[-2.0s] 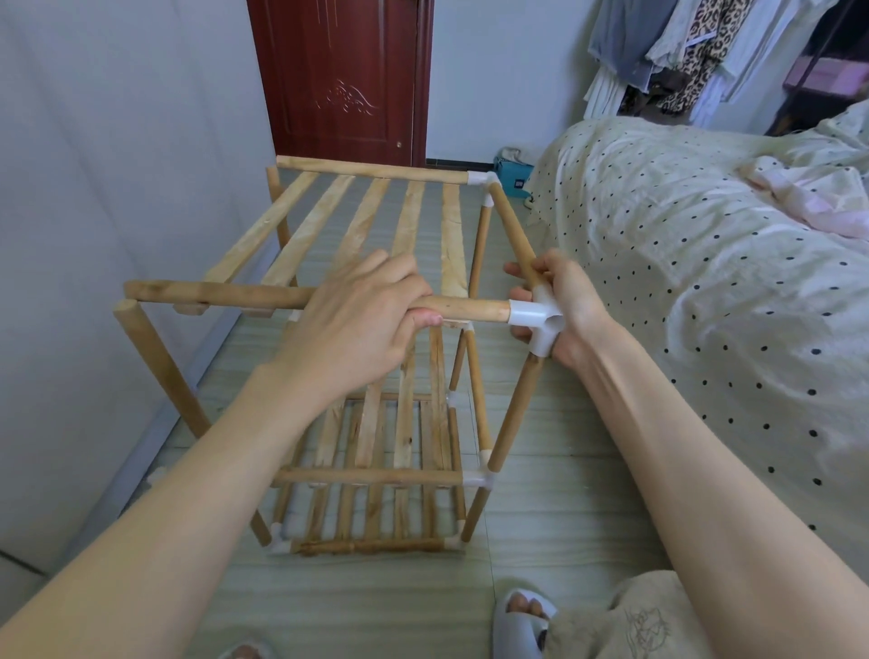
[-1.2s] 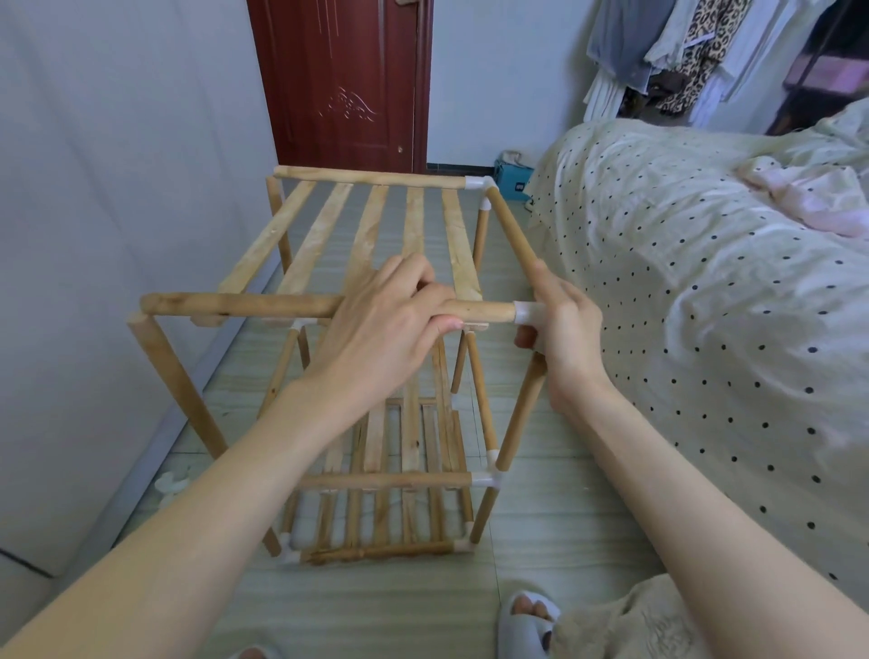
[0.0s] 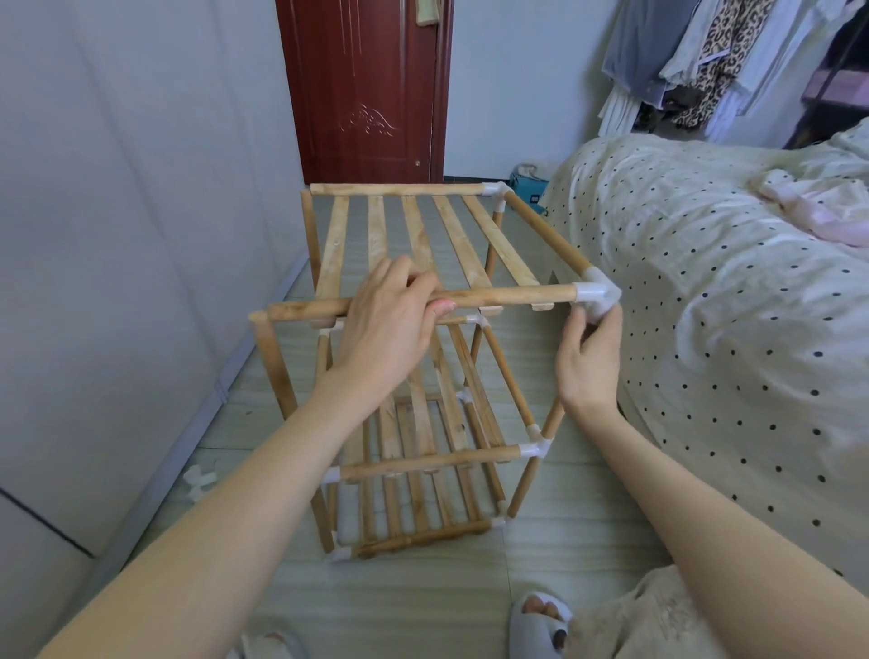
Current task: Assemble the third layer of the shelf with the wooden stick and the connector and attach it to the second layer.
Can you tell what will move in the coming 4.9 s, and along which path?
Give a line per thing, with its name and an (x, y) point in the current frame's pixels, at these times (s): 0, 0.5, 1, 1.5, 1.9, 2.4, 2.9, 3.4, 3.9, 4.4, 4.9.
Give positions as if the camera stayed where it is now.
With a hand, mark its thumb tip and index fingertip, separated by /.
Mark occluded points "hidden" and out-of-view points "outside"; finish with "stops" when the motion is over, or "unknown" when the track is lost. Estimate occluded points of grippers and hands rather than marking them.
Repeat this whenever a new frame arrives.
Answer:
wooden slatted shelf rack: (424, 360) (437, 375) (437, 375) (437, 375) (437, 375) (437, 375) (437, 375) (437, 375) (437, 375) (439, 350) (441, 350)
white plastic corner connector: (200, 493) (200, 493) (200, 493) (200, 493) (217, 499) (195, 519) (120, 331) (239, 272) (206, 288) (249, 286) (261, 285)
left hand: (446, 297)/(433, 291) (394, 317)/(427, 274) (128, 471)/(158, 447) (175, 531)/(181, 491) (213, 509)/(213, 493) (182, 508)/(189, 507) (94, 329)/(96, 336) (253, 275)/(233, 221) (198, 292)/(196, 278) (232, 286)/(240, 257) (235, 290)/(259, 262)
right hand: (578, 308)/(593, 296) (397, 390)/(404, 393) (227, 513)/(237, 503) (250, 560)/(250, 538) (260, 563)/(262, 544) (237, 529)/(245, 524) (137, 365)/(134, 365) (278, 287)/(260, 248) (309, 303)/(301, 330) (341, 274)/(306, 294) (352, 272)/(316, 293)

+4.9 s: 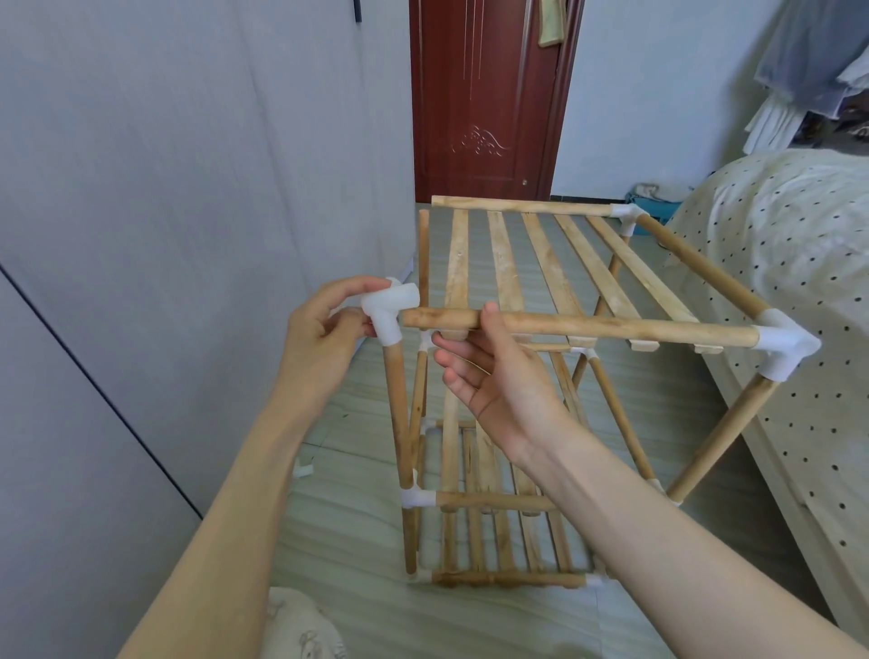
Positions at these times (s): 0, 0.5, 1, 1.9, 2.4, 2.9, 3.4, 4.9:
white plastic corner connector: (388, 308) (388, 310) (404, 310) (424, 334) (413, 341) (410, 353) (412, 354) (561, 392)
left hand: (363, 310)/(389, 285) (382, 305)/(391, 289) (392, 311)/(406, 292) (418, 347)/(428, 313) (434, 395)/(408, 296) (422, 389)/(420, 326) (396, 330)/(414, 323) (577, 309)/(604, 324)
right hand: (479, 302)/(438, 320) (493, 290)/(456, 314) (507, 288)/(465, 312) (497, 310)/(462, 333) (438, 340)/(425, 293) (437, 356)/(421, 335) (493, 352)/(504, 332) (710, 298)/(699, 330)

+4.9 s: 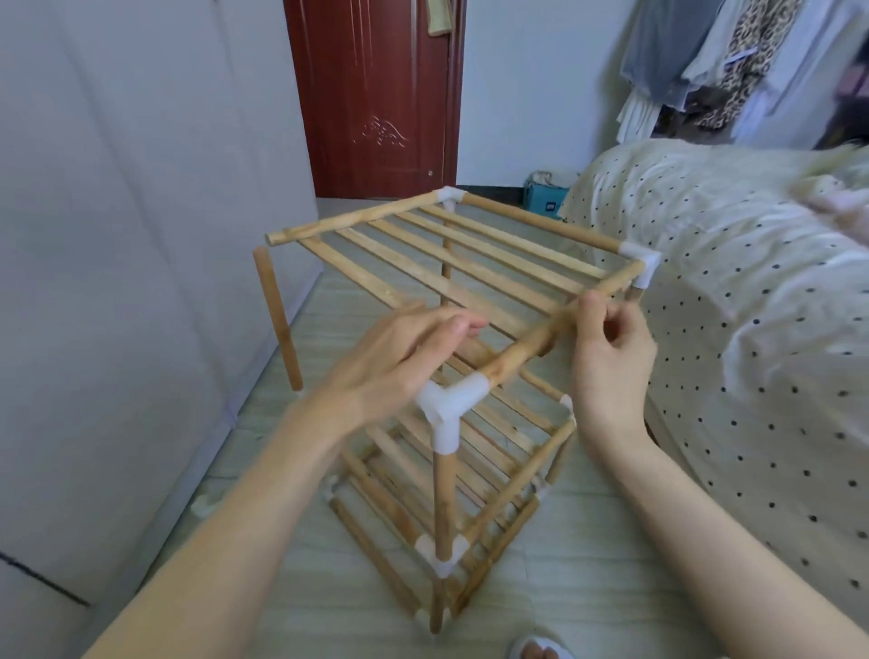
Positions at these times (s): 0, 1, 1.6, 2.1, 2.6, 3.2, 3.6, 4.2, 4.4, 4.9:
wooden slatted shelf rack: (455, 380) (441, 383) (436, 387) (440, 387) (458, 376) (466, 372) (469, 401) stops
white plastic corner connector: (447, 408) (518, 419) (504, 430) (490, 413) (656, 366) (674, 317) (687, 332) stops
left hand: (460, 315)/(492, 325) (524, 331)/(529, 346) (492, 341)/(507, 378) (490, 314)/(511, 331) (400, 325)/(415, 285) (429, 357)/(443, 282) (421, 406)/(440, 369) outside outside (190, 614)/(191, 599)
right hand: (583, 291)/(577, 323) (575, 285)/(566, 314) (566, 295)/(555, 323) (548, 315)/(539, 317) (657, 301)/(617, 322) (704, 310)/(675, 314) (479, 440)/(500, 441) outside/(272, 623) outside/(295, 643) (273, 617)/(285, 620)

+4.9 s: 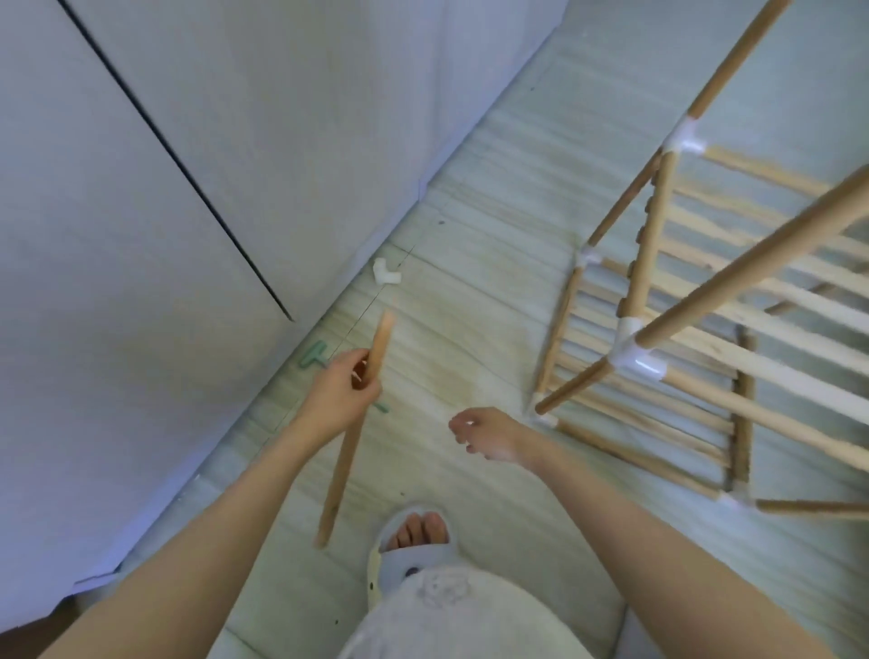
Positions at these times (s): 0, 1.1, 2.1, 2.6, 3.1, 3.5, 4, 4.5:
wooden slatted shelf rack: (733, 306) (733, 306) (719, 251) (711, 248) (707, 245) (710, 238) (701, 238) (692, 238)
round wooden stick: (354, 428) outside outside outside outside outside outside outside

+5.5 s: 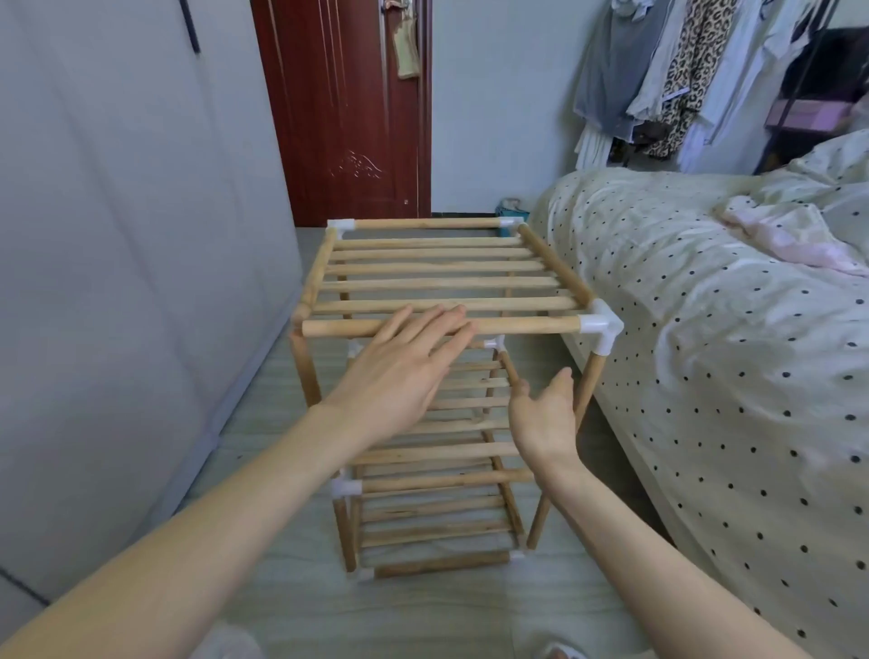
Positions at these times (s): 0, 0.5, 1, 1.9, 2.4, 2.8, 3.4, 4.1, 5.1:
white plastic corner connector: hidden hidden (176, 522) (188, 517) (218, 363) (272, 329) (265, 310) (276, 323) (278, 325)
round wooden stick: (441, 326) (441, 326) (441, 326) (441, 326) (441, 326) (441, 326) (458, 326) stops
left hand: (444, 362)/(472, 315) (152, 509)/(166, 477) (170, 571)/(169, 533) (171, 504)/(187, 493) (191, 329)/(211, 341) (254, 283)/(261, 307) (247, 280)/(270, 286) (256, 305)/(284, 305) (274, 311)/(275, 291)
right hand: (524, 375)/(561, 356) (215, 519)/(221, 501) (241, 553)/(241, 531) (213, 526)/(224, 506) (224, 379)/(222, 358) (279, 327)/(278, 305) (320, 318)/(308, 287) (315, 331)/(314, 324) (314, 323)/(319, 315)

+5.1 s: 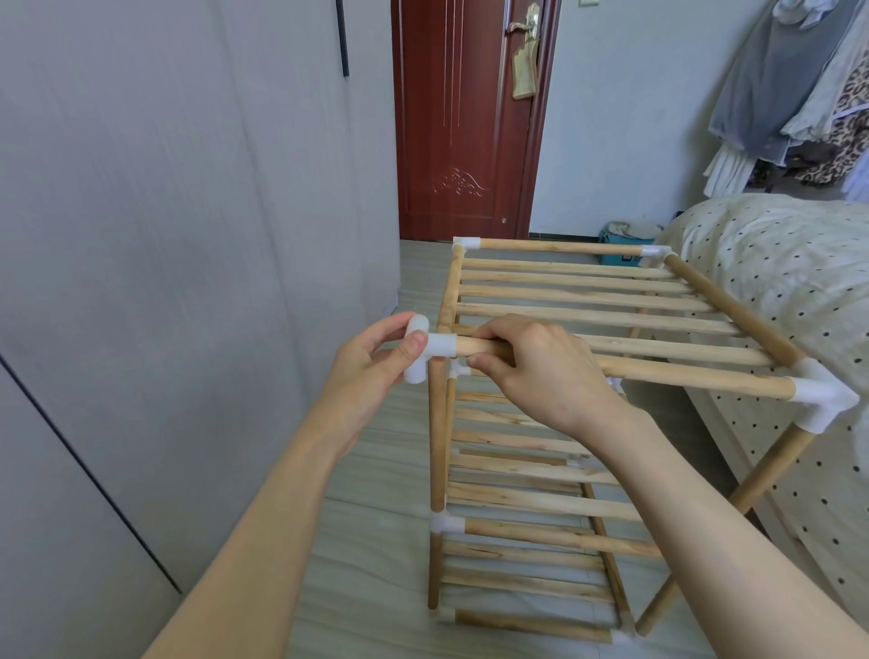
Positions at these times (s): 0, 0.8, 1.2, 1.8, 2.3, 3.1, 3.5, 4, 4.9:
wooden slatted shelf rack: (570, 435) (573, 431) (564, 425) (554, 422) (489, 422) (481, 415) (483, 419) (471, 416) (478, 417)
white plastic corner connector: (425, 347) (487, 371) (605, 387) (638, 398) (700, 390) (708, 376) (710, 379) (706, 386) (695, 388)
round wooden stick: (622, 367) (669, 369) (737, 347) (719, 312) stops
left hand: (424, 332)/(425, 310) (462, 352)/(464, 321) (556, 407)/(576, 353) (581, 376)/(594, 351) (707, 421)/(684, 354) (641, 317)/(648, 317) (696, 370)/(718, 346) (680, 378)/(697, 371) (661, 378)/(683, 355)
right hand: (462, 350)/(465, 341) (516, 369)/(490, 346) (651, 387)/(643, 324) (674, 353)/(632, 370) (720, 343)/(671, 383) (718, 371)/(683, 411) (711, 372)/(637, 370) (745, 365)/(663, 383) (716, 354)/(680, 388)

